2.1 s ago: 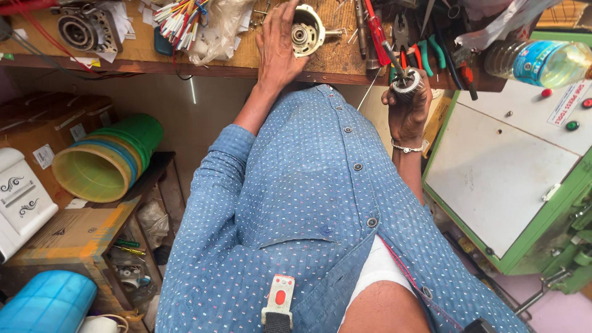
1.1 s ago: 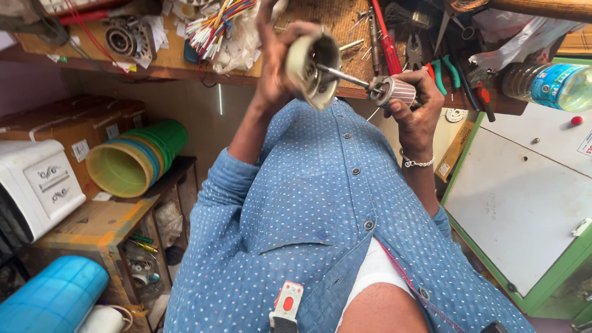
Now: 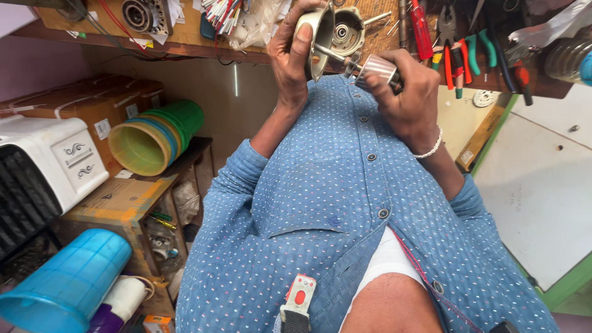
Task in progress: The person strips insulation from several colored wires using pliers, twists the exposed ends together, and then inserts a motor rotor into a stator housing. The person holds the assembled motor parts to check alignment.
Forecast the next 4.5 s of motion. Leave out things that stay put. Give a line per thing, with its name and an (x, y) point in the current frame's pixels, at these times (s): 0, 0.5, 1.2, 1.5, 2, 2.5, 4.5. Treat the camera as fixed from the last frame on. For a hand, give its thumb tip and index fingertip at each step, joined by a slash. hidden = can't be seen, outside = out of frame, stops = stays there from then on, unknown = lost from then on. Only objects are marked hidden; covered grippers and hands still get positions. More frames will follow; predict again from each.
metal motor rotor with shaft: (377, 73) (386, 79) (371, 68) (372, 68) (379, 66) (389, 58) (453, 71)
cream motor end cover: (315, 43) (312, 54) (303, 60) (304, 50) (301, 43) (302, 35) (329, 28)
left hand: (308, 29)/(319, 7) (314, 51)/(327, 21) (275, 39)/(315, 19) (275, 35)/(310, 18) (288, 33)/(311, 11) (299, 32)/outside (427, 6)/outside
right hand: (362, 77)/(378, 64) (379, 69)/(385, 68) (360, 84)/(375, 52) (368, 76)/(375, 54) (396, 59)/(370, 61) (402, 58)/(379, 44) (454, 77)/(437, 64)

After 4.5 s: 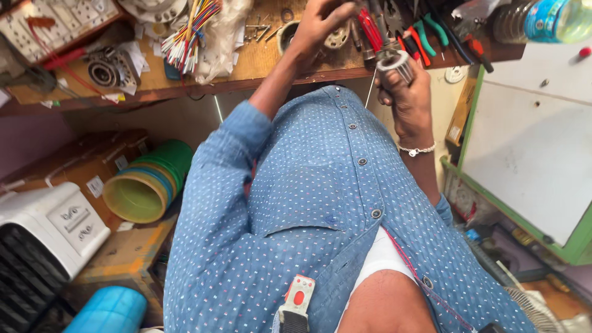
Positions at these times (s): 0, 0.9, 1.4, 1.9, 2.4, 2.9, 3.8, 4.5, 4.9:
metal motor rotor with shaft: (394, 67) (325, 43) (222, 93) (220, 95) (209, 98) (315, 55) (400, 110) (358, 113) (358, 66)
cream motor end cover: (290, 38) (290, 38) (290, 38) (290, 38) (327, 57) (376, 82) (408, 102) (458, 135) (453, 127)
cream motor housing with bolts: (337, 36) (324, 36) (319, 37) (318, 26) (316, 14) (363, 40) (437, 107) (491, 131) (472, 127)
left hand: (357, 12)/outside (296, 26)/(313, 23) (187, 82)/(209, 77) (189, 93)/(213, 82) (200, 80)/(212, 81) (333, 58)/(332, 46) (410, 120)/(409, 75) (332, 87)/(348, 90) (357, 72)/(359, 35)
right hand: (393, 74)/(381, 62) (338, 46)/(332, 38) (321, 59)/(331, 21) unknown

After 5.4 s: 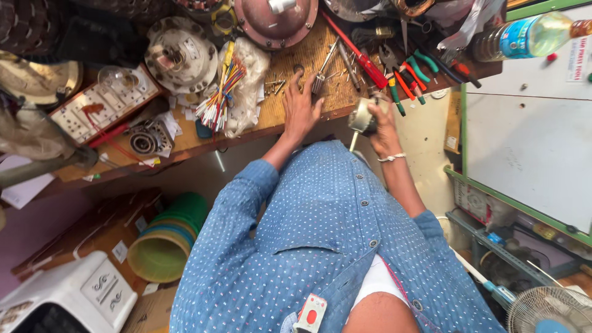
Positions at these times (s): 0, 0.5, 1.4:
metal motor rotor with shaft: (318, 84) (314, 72) (322, 65)
cream motor end cover: (368, 118) (338, 71) hidden
cream motor housing with bolts: (360, 116) (334, 78) (349, 52)
left hand: (322, 101)/(315, 72) (301, 90)/(302, 81) (331, 129)/(336, 123)
right hand: (370, 106)/(378, 93) (330, 71)/(341, 53) (377, 96)/(383, 86)

